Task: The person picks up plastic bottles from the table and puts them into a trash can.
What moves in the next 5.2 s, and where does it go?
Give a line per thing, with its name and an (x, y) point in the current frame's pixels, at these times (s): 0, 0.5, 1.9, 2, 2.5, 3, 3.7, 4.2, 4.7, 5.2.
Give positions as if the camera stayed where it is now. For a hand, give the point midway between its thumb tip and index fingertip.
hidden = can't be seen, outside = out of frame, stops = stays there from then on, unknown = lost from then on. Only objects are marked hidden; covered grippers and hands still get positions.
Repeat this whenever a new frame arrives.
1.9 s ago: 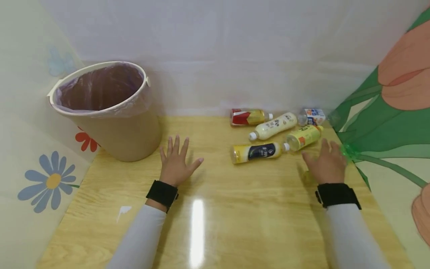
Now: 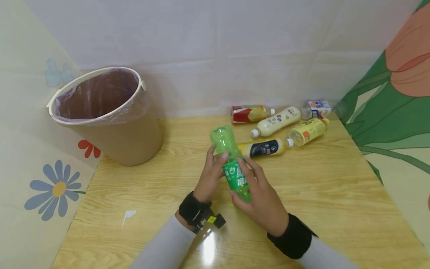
green plastic soda bottle: (232, 164) (225, 164) (43, 71) (45, 74) (108, 106) stops
yellow bottle with black label: (264, 148) (264, 148) (256, 150) (256, 150) (256, 147) (239, 151) (231, 161) (224, 156) (156, 114) (51, 66)
left hand: (230, 146) (228, 147) (46, 65) (50, 67) (59, 70) (179, 126) (244, 163) (237, 156) (173, 117) (65, 65)
right hand: (245, 176) (239, 178) (264, 148) (265, 147) (265, 146) (250, 153) (243, 166) (247, 162) (295, 141) (311, 137)

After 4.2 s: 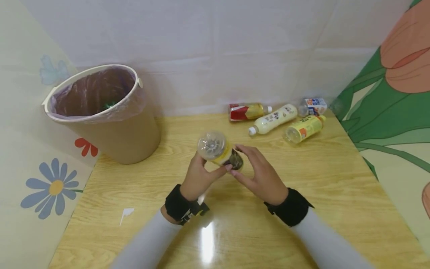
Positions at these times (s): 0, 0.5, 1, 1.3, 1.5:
yellow bottle with black label: (221, 153) (154, 111) (48, 63) (45, 66) (44, 68)
left hand: (234, 153) (170, 114) (61, 62) unknown
right hand: (244, 159) (292, 138) (308, 135) stops

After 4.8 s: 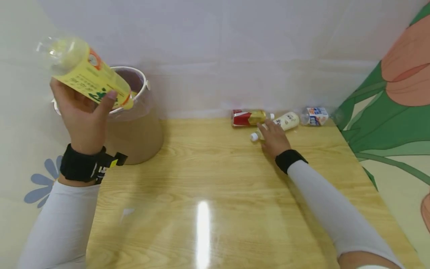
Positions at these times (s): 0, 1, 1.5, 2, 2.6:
cream bottle with white cap: (279, 125) (267, 127) (242, 154) (227, 180) (220, 169)
left hand: (102, 79) (95, 84) (206, 148) (230, 172) (224, 165)
right hand: (270, 134) (266, 134) (255, 159) (240, 183) (245, 173)

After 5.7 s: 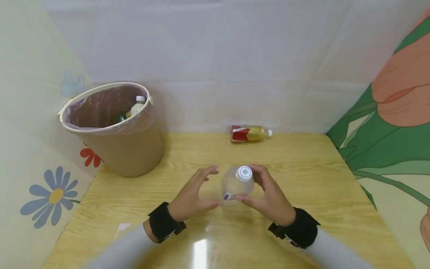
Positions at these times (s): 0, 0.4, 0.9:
clear bottle with blue and white label: (236, 184) (231, 191) (213, 171)
left hand: (227, 185) (234, 195) (216, 175)
right hand: (250, 183) (243, 190) (240, 176)

